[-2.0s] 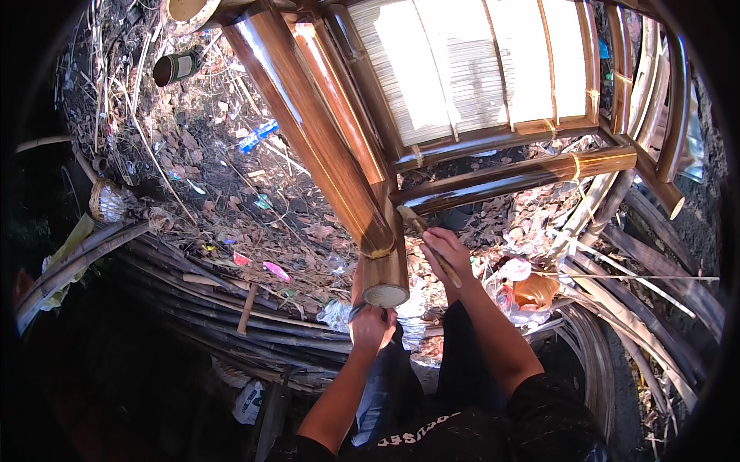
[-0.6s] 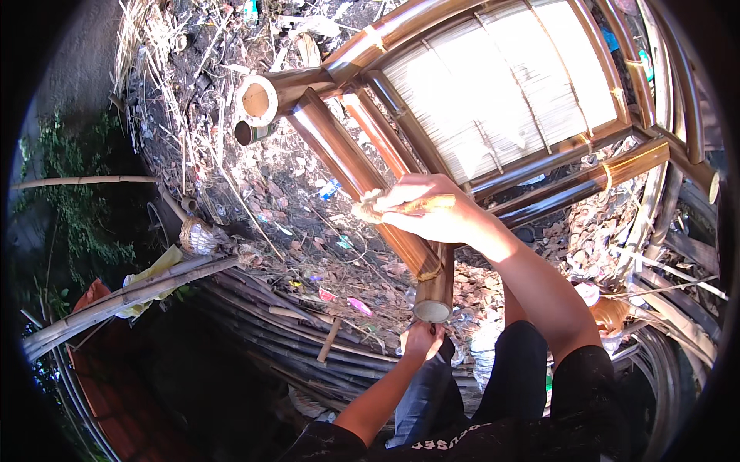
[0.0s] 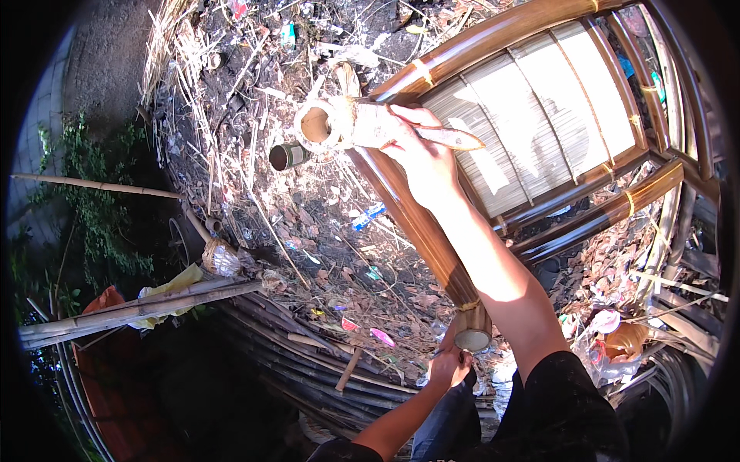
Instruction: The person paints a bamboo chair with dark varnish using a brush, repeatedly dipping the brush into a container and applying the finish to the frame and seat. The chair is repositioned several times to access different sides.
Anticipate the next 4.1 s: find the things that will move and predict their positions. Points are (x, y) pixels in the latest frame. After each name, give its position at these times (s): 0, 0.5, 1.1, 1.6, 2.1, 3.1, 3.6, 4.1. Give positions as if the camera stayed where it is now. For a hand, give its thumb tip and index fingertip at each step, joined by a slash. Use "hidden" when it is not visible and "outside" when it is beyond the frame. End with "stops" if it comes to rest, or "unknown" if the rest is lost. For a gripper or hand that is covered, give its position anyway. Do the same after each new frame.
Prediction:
wooden-handled paintbrush: (399, 131) (441, 109) (479, 75) (515, 60) (600, 26) (607, 38) (635, 120) (637, 45)
left hand: (471, 353)/(460, 354) (465, 349)/(457, 348) (461, 347)/(455, 344) (462, 364)/(454, 355) (472, 353)/(465, 349) (503, 348)/(497, 352) (496, 347)/(492, 353) (494, 346)/(489, 352)
right hand: (400, 114)/(397, 103) (430, 104)/(431, 100) (462, 76)/(467, 71) (517, 55)/(518, 42) (582, 17)/(588, 18) (611, 50)/(608, 41) (638, 121)/(633, 114) (638, 57)/(633, 48)

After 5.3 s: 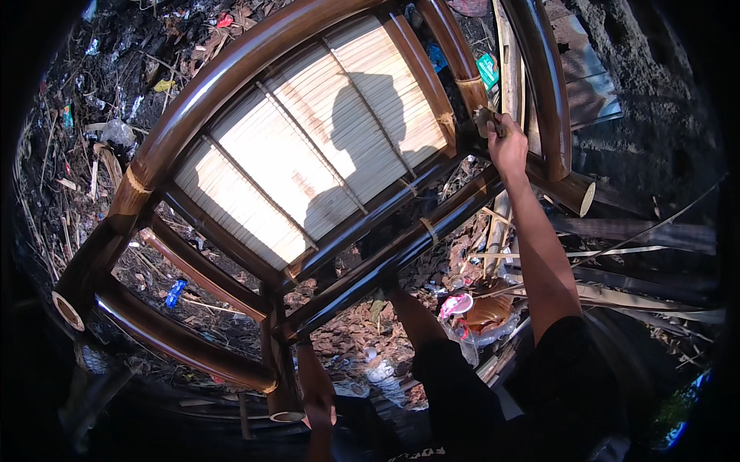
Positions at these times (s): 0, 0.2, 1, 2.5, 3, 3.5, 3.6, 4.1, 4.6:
wooden-handled paintbrush: (491, 121) (485, 112) (463, 124) (532, 237) (405, 318) (409, 304) stops
left hand: (329, 395)/(316, 394) (319, 393)/(315, 399) (329, 396)/(329, 402) (334, 394)/(329, 394) (480, 189)/(483, 172) (489, 164)/(488, 156) (490, 164)/(490, 157) (491, 161)/(491, 157) (484, 158)/(484, 155)
right hand: (494, 126)/(499, 120) (482, 114)/(485, 104) (464, 133)/(460, 122) (520, 239)/(527, 234) (405, 307)/(399, 305) (393, 293)/(391, 295) stops

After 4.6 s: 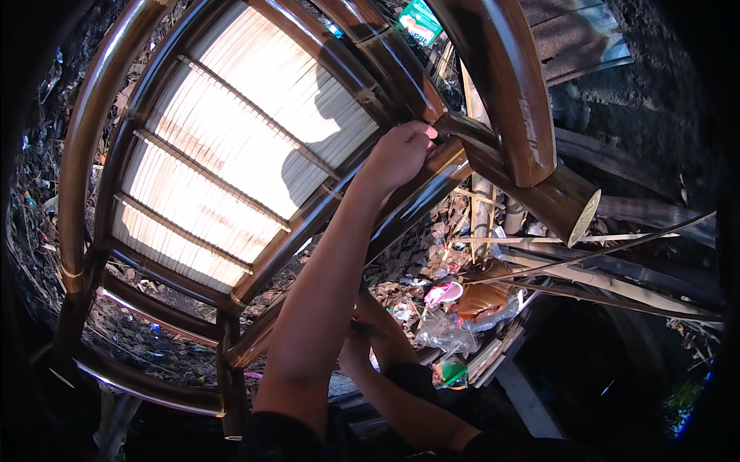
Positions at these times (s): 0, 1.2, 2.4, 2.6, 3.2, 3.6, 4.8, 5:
wooden-handled paintbrush: (356, 323) (422, 88) (558, 224) (609, 227) (584, 129) (566, 118) (119, 399) (96, 374)
left hand: (424, 140)/(430, 133) (321, 415)/(316, 410) (295, 408)/(284, 400) (294, 404)/(283, 397) (297, 391)/(287, 387) (299, 390)/(290, 386) (283, 411)/(282, 404) (280, 412)/(278, 405)
right hand: (336, 315)/(340, 310) (446, 118)/(438, 105) (558, 217)/(575, 206) (603, 217)/(621, 211) (574, 105)/(579, 92) (566, 93)/(582, 90) (121, 404)/(114, 393) (97, 380)/(96, 367)

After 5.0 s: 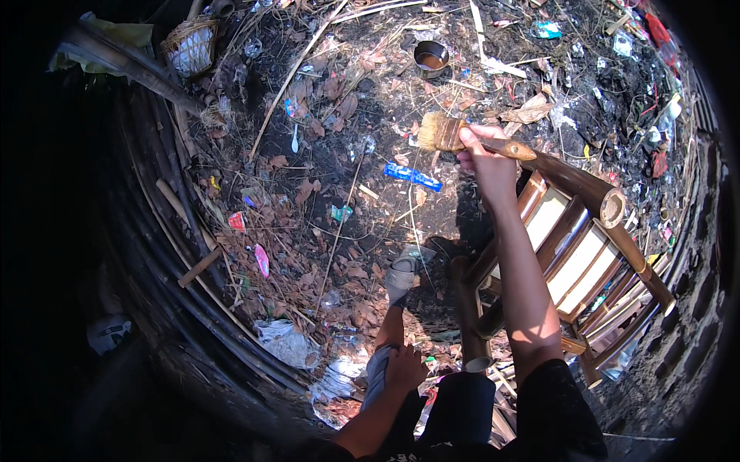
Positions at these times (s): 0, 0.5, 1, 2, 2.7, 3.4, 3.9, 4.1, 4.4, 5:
wooden-handled paintbrush: (472, 140) (464, 91) (448, 70) (447, 82) (442, 301) outside outside outside outside (527, 453)
left hand: (425, 365)/(416, 356) (387, 341)/(379, 336) (341, 310)/(333, 306) (299, 234)/(298, 221) (209, 122)/(207, 124) (378, 178)/(365, 178) (457, 305)/(452, 284) (469, 340)/(467, 322) (495, 353)/(490, 336) (540, 378)/(535, 365)
right hand: (462, 136)/(467, 135) (463, 86)/(464, 86) (441, 68)/(449, 67) (449, 84)/(452, 82) (465, 310)/(472, 275) outside outside outside outside (524, 456)/(524, 453)

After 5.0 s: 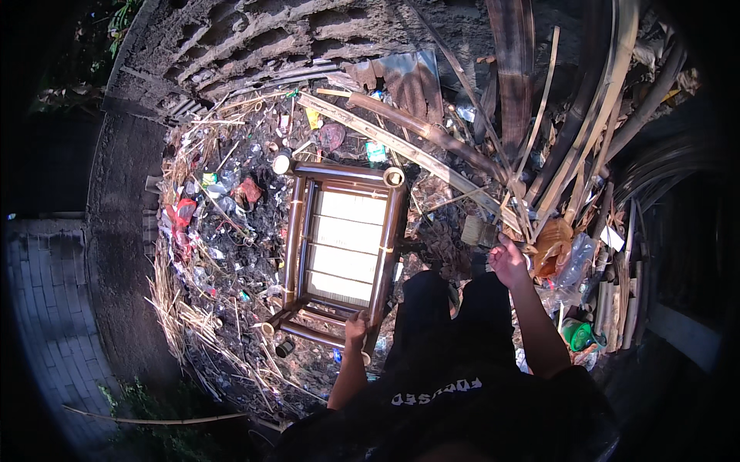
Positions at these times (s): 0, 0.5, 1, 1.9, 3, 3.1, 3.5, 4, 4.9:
wooden-handled paintbrush: (495, 237) (436, 188) (402, 140) (314, 154) (400, 174) (409, 174) (390, 185) (395, 174) (384, 173)
left hand: (362, 313)/(363, 312) (370, 315)/(376, 320) (355, 287)/(361, 289) (417, 288)/(421, 297) (445, 241)/(439, 256) (446, 238)/(439, 253) (454, 242)/(440, 254) (438, 240)/(434, 254) (437, 238)/(436, 252)
right hand: (502, 238)/(499, 239) (441, 183)/(442, 185) (404, 133)/(410, 134) (318, 154)/(320, 156) (398, 177)/(400, 175) (406, 179)/(406, 177) (391, 187)/(389, 187) (392, 179)/(394, 179) (376, 174)/(378, 174)

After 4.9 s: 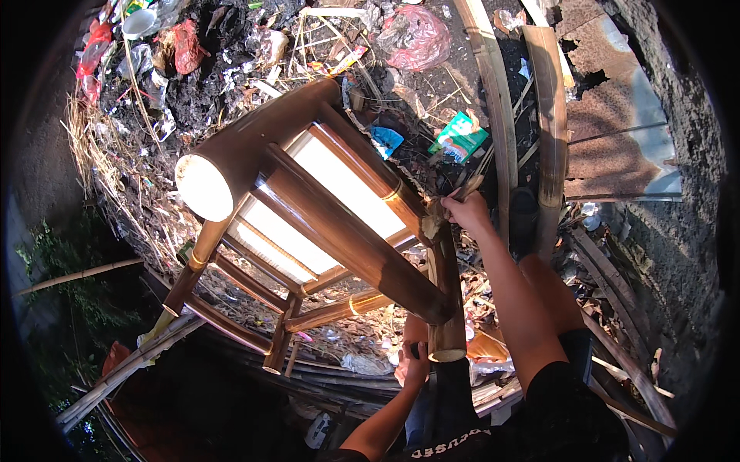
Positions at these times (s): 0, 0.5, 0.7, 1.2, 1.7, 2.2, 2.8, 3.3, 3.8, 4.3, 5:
wooden-handled paintbrush: (451, 202) (371, 101) (355, 77) (326, 59) (342, 83) (327, 138) (361, 120) (306, 57) (323, 133) (282, 238) (350, 131)
right hand: (437, 187)/(440, 189) (363, 99)/(364, 93) (347, 78)/(352, 69) (322, 61)/(314, 60) (343, 81)/(336, 74) (317, 134)/(308, 112) (350, 116)/(353, 108) (297, 75)/(293, 68) (321, 124)/(312, 106) (280, 246)/(288, 216) (331, 130)/(333, 122)

